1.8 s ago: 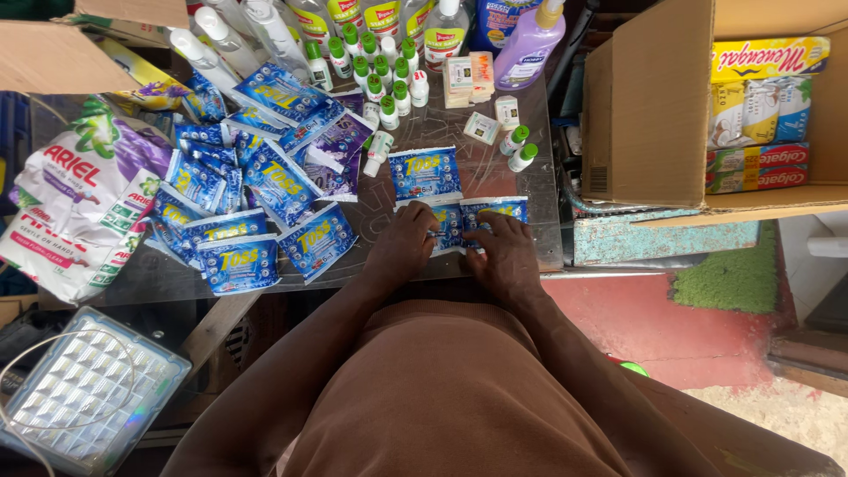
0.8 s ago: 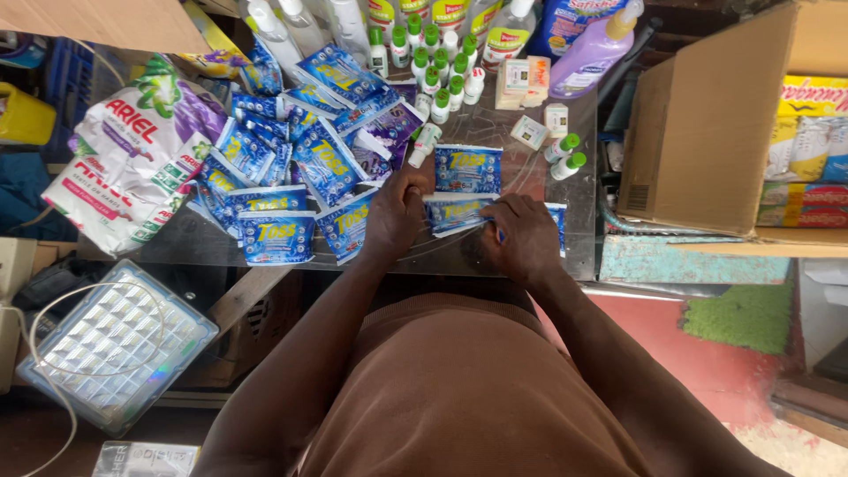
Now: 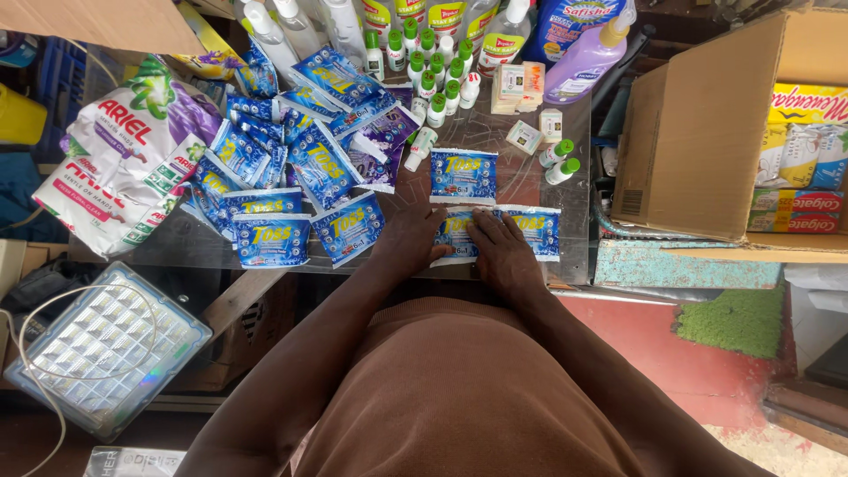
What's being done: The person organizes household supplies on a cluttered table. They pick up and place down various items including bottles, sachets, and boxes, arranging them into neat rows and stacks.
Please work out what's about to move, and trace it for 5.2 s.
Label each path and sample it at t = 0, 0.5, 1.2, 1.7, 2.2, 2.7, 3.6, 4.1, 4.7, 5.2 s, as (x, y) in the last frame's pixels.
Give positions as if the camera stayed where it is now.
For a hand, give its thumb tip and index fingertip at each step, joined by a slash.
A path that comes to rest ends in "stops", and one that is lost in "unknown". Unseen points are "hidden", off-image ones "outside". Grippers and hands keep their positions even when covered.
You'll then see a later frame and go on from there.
blue Toss detergent sachet: (348, 229) (367, 215) (502, 195) (549, 188) (530, 177) stops
small white bottle with green cap: (555, 154) (555, 154) (555, 154) (555, 154) (555, 154) (555, 154) (477, 107) (460, 108) stops
small white bottle with green cap: (562, 171) (562, 171) (562, 171) (562, 171) (562, 171) (575, 165) (494, 113) (471, 94) (480, 74) (480, 74)
small white bottle with green cap: (419, 148) (419, 148) (419, 148) (419, 148) (419, 148) (419, 148) (419, 148) (421, 140) (428, 138) (452, 126)
left hand: (451, 252)/(443, 212) (382, 245)/(369, 217) (466, 196)/(445, 182) (497, 204)/(485, 170) (488, 225)/(473, 181) (485, 223)/(468, 180) (449, 184)/(439, 157) (404, 168)/(401, 163) (424, 155)/(414, 161) (459, 135)/(445, 123)
right hand: (483, 255)/(471, 225) (452, 226)/(445, 216) (518, 198)/(511, 196) (556, 198)/(558, 193) (532, 191)/(572, 169) (541, 188)/(554, 178) (487, 110)/(482, 88) (476, 106)/(483, 95) (469, 158)/(470, 147) (458, 144)/(464, 115)

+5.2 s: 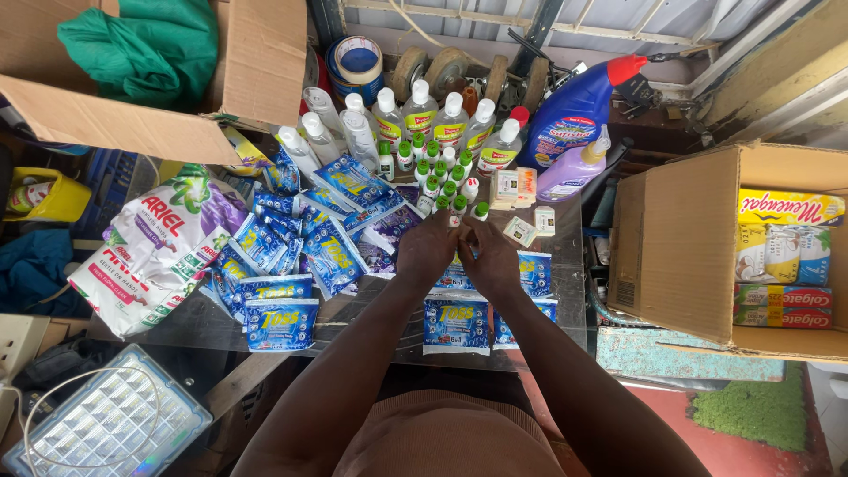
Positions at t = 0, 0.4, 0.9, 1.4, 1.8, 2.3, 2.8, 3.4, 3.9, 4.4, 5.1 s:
small white bottle with green cap: (453, 221) (432, 233) (463, 231) (483, 223) (482, 219) (477, 217) (476, 210) stops
left hand: (459, 231)/(447, 220) (425, 236)/(421, 218) (418, 237)/(421, 220) (420, 231)/(422, 214) (421, 219)/(417, 215) (422, 202)/(425, 191) (440, 314)/(435, 295) (459, 337)/(455, 311) (454, 327)/(433, 315) (446, 312)/(440, 308) (440, 299)/(441, 301)
right hand: (458, 242)/(464, 217) (441, 238)/(442, 212) (458, 233)/(467, 218) (482, 225)/(489, 208) (477, 225)/(491, 209) (475, 223)/(486, 208) (536, 291)/(539, 280) (531, 328)/(560, 336) (491, 336)/(502, 327) (480, 320)/(488, 306) (489, 316)/(484, 302)

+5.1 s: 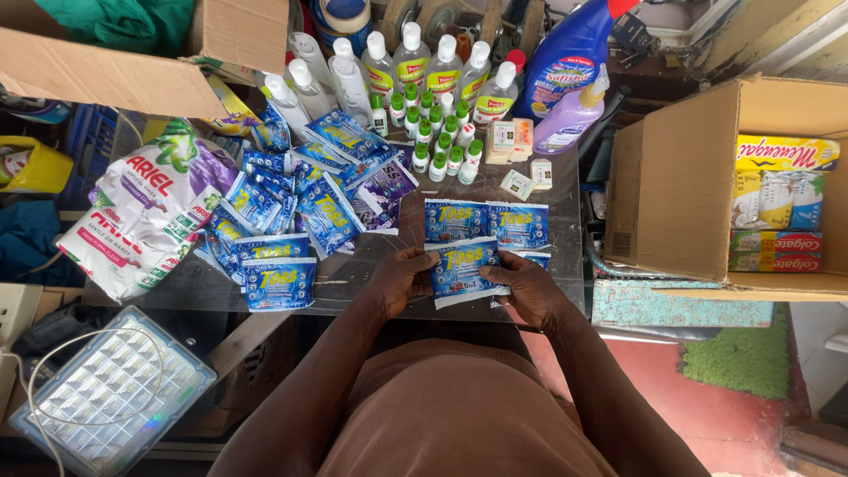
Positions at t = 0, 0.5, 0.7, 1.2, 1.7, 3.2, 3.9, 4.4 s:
blue Toss detergent sachet: (465, 270) (463, 264) (461, 266) (455, 273) (448, 275) (457, 279) stops
blue Toss detergent sachet: (329, 215) (329, 215) (329, 215) (329, 215) (329, 215) (329, 215) (340, 206) (440, 251)
left hand: (435, 253)/(437, 256) (452, 257)/(451, 254) (457, 274)/(452, 255) (441, 259)/(442, 263) (430, 265)/(415, 247) (417, 244)/(407, 233) (355, 235)/(355, 216) (420, 235)/(419, 239)
right hand: (485, 266)/(480, 255) (479, 263)/(479, 263) (481, 258)/(476, 260) (484, 252)/(479, 274) (487, 263)/(499, 273) (480, 252)/(483, 238) (404, 252)/(398, 245) (446, 246)/(441, 237)

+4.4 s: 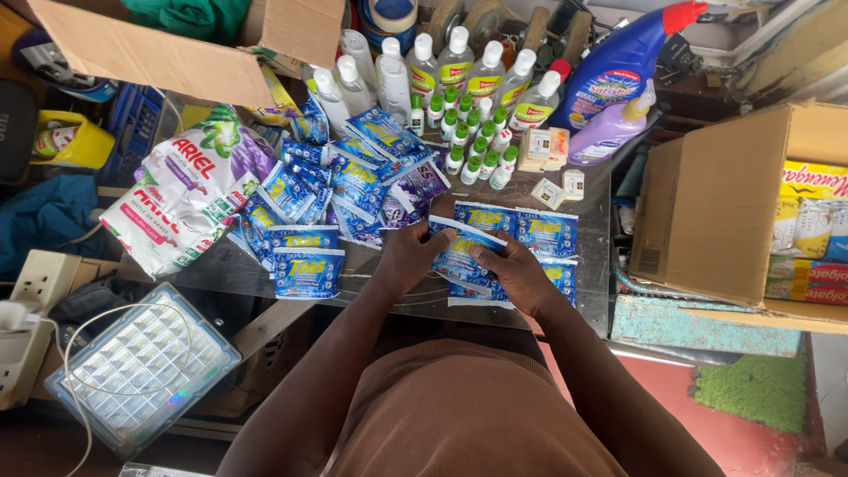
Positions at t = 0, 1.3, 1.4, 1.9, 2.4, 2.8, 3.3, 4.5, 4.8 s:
blue Toss detergent sachet: (466, 253) (493, 243) (490, 246) (481, 256) (496, 227) (491, 223) stops
blue Toss detergent sachet: (383, 135) (383, 135) (383, 135) (383, 135) (383, 135) (383, 135) (383, 135) (398, 173) (468, 237)
left hand: (450, 235)/(448, 239) (471, 271)/(474, 239) (472, 267)/(471, 250) (467, 247)/(467, 241) (477, 241)/(458, 204) (464, 238)/(449, 192) (466, 250)/(457, 215) (374, 184)/(375, 169) (426, 199)/(448, 202)
right hand: (476, 249)/(470, 240) (513, 239)/(507, 243) (507, 241)/(502, 241) (493, 255)/(491, 251) (518, 221)/(523, 218) (513, 213)/(527, 195) (499, 240)/(498, 217) (474, 218)/(468, 212) (492, 228)/(486, 218)

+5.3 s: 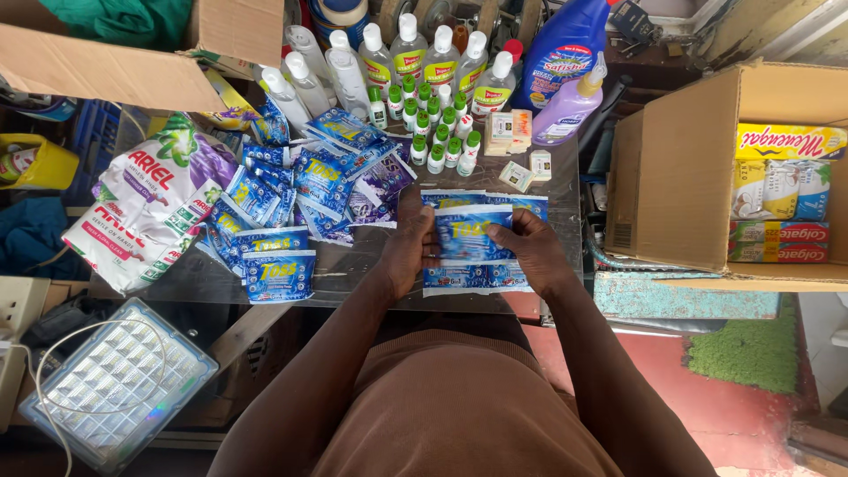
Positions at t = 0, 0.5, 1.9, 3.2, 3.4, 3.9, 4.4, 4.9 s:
blue Toss detergent sachet: (457, 274) (457, 274) (457, 274) (455, 240) (459, 211) (453, 208) stops
blue Toss detergent sachet: (473, 233) (483, 232) (517, 208) stops
purple Toss detergent sachet: (386, 179) (386, 179) (386, 179) (386, 179) (386, 179) (386, 179) (389, 174) (446, 265)
left hand: (427, 207)/(446, 225) (474, 231)/(471, 229) (434, 239)/(427, 233) (429, 222)/(428, 219) (427, 205)/(424, 194) (416, 219)/(416, 210) (378, 188)/(378, 180) (418, 268)/(415, 255)
right hand: (494, 226)/(496, 220) (502, 225)/(500, 219) (540, 210)/(550, 200) (483, 232)/(483, 228) (486, 204)/(490, 200) (498, 208)/(503, 206) (472, 222)/(474, 217) (468, 246)/(466, 248)

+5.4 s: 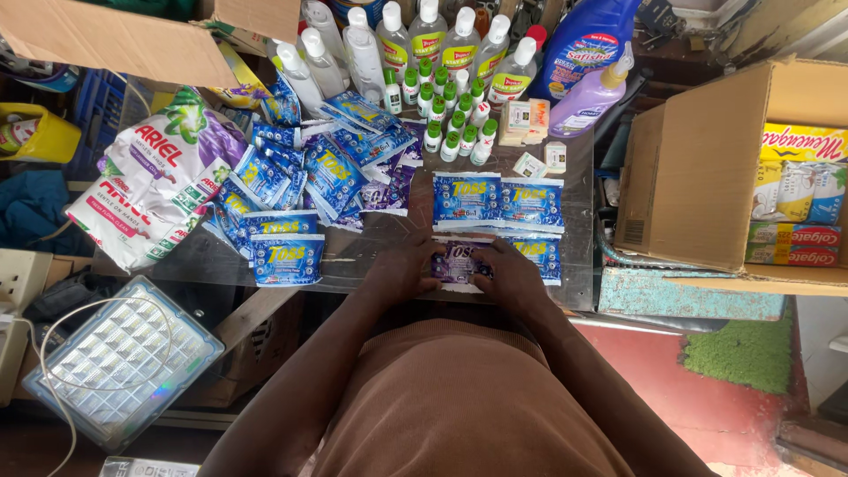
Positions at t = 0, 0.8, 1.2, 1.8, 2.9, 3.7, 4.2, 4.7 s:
blue Toss detergent sachet: (531, 258) (531, 258) (531, 262) (550, 212) (539, 205) stops
left hand: (438, 288)/(441, 251) (450, 272)/(450, 261) (468, 271)/(473, 259) (467, 255)/(476, 249) (462, 236)/(470, 214) (436, 212)/(448, 201) (395, 221)/(385, 194) (396, 193)/(403, 179)
right hand: (474, 281)/(477, 257) (485, 274)/(477, 261) (540, 259)/(564, 259) (573, 214)/(578, 217) (534, 219)/(555, 195) (541, 218)/(559, 194) (454, 224)/(451, 214) (450, 212)/(448, 208)

